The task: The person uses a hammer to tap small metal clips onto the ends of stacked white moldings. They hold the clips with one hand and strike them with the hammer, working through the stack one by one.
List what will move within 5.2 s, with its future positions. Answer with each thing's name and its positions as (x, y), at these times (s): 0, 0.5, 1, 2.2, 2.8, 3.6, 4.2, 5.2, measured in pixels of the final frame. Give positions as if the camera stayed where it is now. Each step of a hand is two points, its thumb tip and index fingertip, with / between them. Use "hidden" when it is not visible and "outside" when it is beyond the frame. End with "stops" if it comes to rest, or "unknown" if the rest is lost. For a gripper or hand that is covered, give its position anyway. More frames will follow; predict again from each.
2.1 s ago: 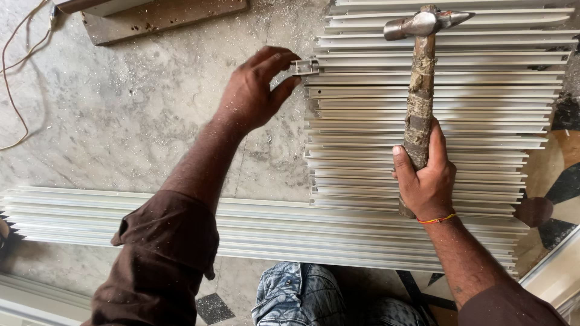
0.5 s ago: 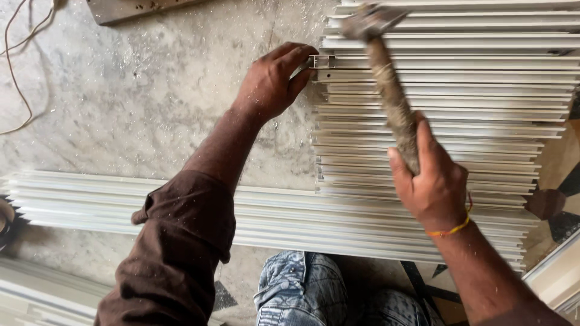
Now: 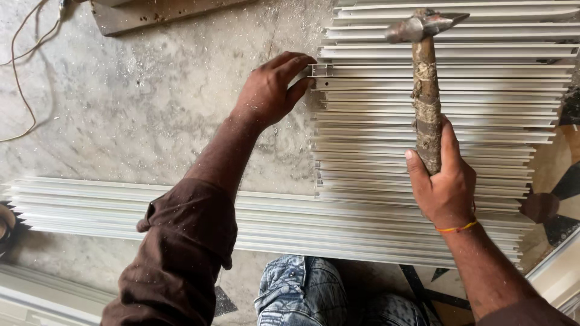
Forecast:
hammer with worn wooden handle: (427, 101) (452, 115) (438, 152) (459, 143) (465, 140) (460, 139) stops
small metal clip: (322, 70) (381, 184) (400, 195) (313, 82) (317, 80) (318, 77) (319, 77) (330, 83)
left hand: (313, 78)/(312, 58) (374, 195)/(374, 178) (388, 202)/(394, 180) (326, 83)/(300, 71) (334, 83)/(295, 76) (332, 79)/(304, 73) (333, 80)/(305, 75) (342, 86)/(315, 80)
right hand: (409, 152)/(442, 119) (417, 159)/(444, 121) (416, 190)/(425, 146) (423, 177)/(445, 148) stops

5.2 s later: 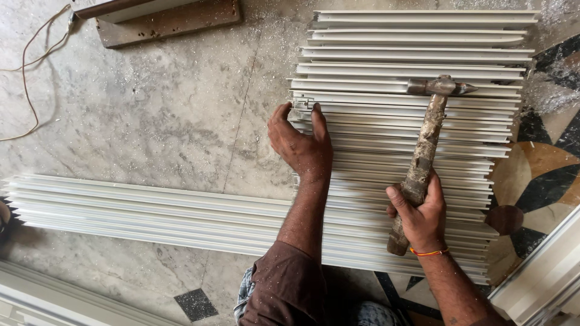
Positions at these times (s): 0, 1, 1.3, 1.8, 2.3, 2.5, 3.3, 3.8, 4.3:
hammer with worn wooden handle: (423, 157) (424, 156) (425, 156) (424, 156) (377, 162) (359, 164) (421, 149) (423, 146) (423, 143)
small metal clip: (304, 106) (307, 108) (308, 108) (308, 110) (310, 111) (310, 113) (310, 125) (310, 119) (311, 117)
left hand: (315, 109)/(290, 103) (319, 115)/(292, 107) (318, 116)/(293, 107) (319, 117)/(294, 107) (323, 116)/(295, 108) (325, 119)/(297, 108) (319, 126)/(292, 118) (322, 125)/(293, 117) (322, 124)/(295, 106)
right hand: (391, 189)/(411, 165) (392, 188)/(413, 164) (392, 188)/(413, 164) (393, 187)/(413, 164) (384, 200)/(400, 168) (369, 201)/(384, 169) (407, 180)/(427, 151) stops

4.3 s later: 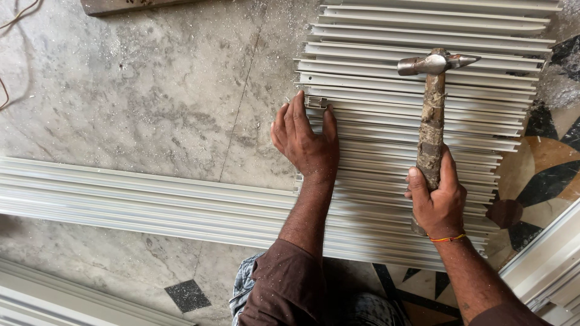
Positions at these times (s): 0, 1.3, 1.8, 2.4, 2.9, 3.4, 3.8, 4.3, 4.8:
hammer with worn wooden handle: (430, 134) (430, 134) (369, 155) (402, 155) (401, 153) (401, 152) (390, 162) (369, 162) (414, 212)
small metal clip: (315, 103) (315, 103) (309, 101) (308, 115) (304, 117) (304, 114) (303, 111) (305, 112) (308, 132)
left hand: (326, 111)/(299, 92) (326, 109)/(300, 93) (326, 115)/(301, 93) (323, 119)/(292, 103) (317, 119)/(290, 103) (316, 118)/(290, 102) (314, 117)/(288, 102) (316, 118)/(291, 101) (320, 135)/(294, 120)
right hand: (413, 168)/(433, 139) (412, 167)/(433, 138) (383, 195)/(400, 164) (397, 187)/(419, 158) (396, 185)/(418, 156) (393, 183)/(417, 156) (387, 192)/(408, 162) (373, 193)/(393, 165) (403, 245)/(427, 217)

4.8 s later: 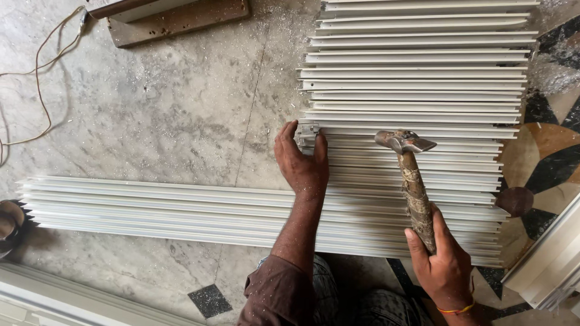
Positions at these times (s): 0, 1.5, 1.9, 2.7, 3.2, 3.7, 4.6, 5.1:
hammer with worn wooden handle: (417, 199) (384, 185) (355, 185) (413, 199) (406, 192) (381, 194) (368, 187) (409, 204)
small metal clip: (308, 131) (309, 130) (312, 127) (309, 144) (307, 145) (307, 146) (308, 146) (303, 155)
left hand: (320, 133)/(295, 121) (322, 133)/(298, 121) (315, 136)/(297, 121) (319, 148)/(296, 136) (319, 148)/(296, 136) (318, 148)/(296, 137) (317, 152)/(296, 136) (315, 161)/(292, 147)
right hand: (408, 232)/(430, 203) (382, 217)/(401, 187) (366, 211)/(377, 182) (402, 232)/(424, 203) (398, 227)/(419, 197) (384, 228)/(401, 197) (381, 220)/(394, 192) (405, 237)/(427, 209)

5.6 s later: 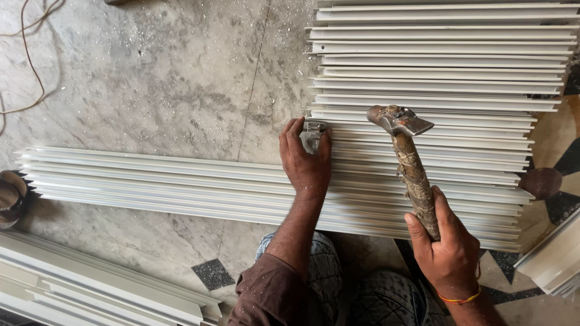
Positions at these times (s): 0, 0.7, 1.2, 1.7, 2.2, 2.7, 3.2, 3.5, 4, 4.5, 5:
hammer with worn wooden handle: (415, 181) (410, 182) (388, 182) (370, 182) (423, 194) (411, 194) (414, 191) (411, 192) (414, 191) stops
small metal clip: (314, 129) (314, 128) (315, 128) (312, 130) (320, 143) stops
left hand: (326, 134)/(302, 120) (326, 133)/(303, 118) (326, 133)/(303, 119) (327, 136)/(302, 118) (332, 147)/(309, 131) (334, 144)/(311, 128) stops
right hand: (408, 218)/(434, 187) (401, 218)/(426, 188) (387, 214)/(407, 185) (382, 214)/(397, 185) (415, 230)/(440, 201) (404, 226)/(428, 199) (406, 226)/(429, 198) (404, 226)/(428, 197) (407, 225)/(429, 197) stops

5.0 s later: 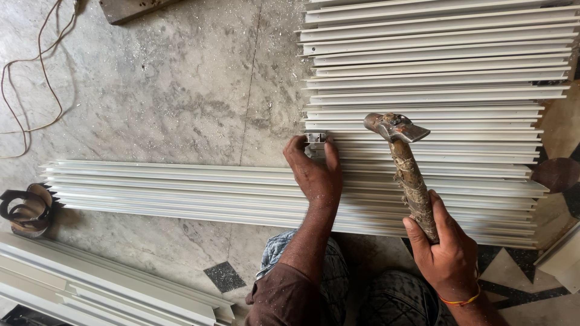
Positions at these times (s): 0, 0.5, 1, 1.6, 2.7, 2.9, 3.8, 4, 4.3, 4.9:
hammer with worn wooden handle: (414, 186) (409, 186) (397, 186) (368, 183) (420, 196) (419, 197) (414, 197) (414, 196) (408, 195) (370, 203)
small metal clip: (315, 139) (316, 140) (316, 139) (318, 134) (323, 144) (323, 145) (326, 144) (326, 143) (327, 144) (329, 139)
right hand: (408, 222)/(429, 191) (405, 221)/(427, 193) (399, 222)/(417, 192) (392, 214)/(398, 186) (420, 232)/(442, 202) (417, 231)/(439, 202) (409, 230)/(430, 200) (409, 231)/(430, 202) (406, 230)/(428, 201) (381, 225)/(393, 199)

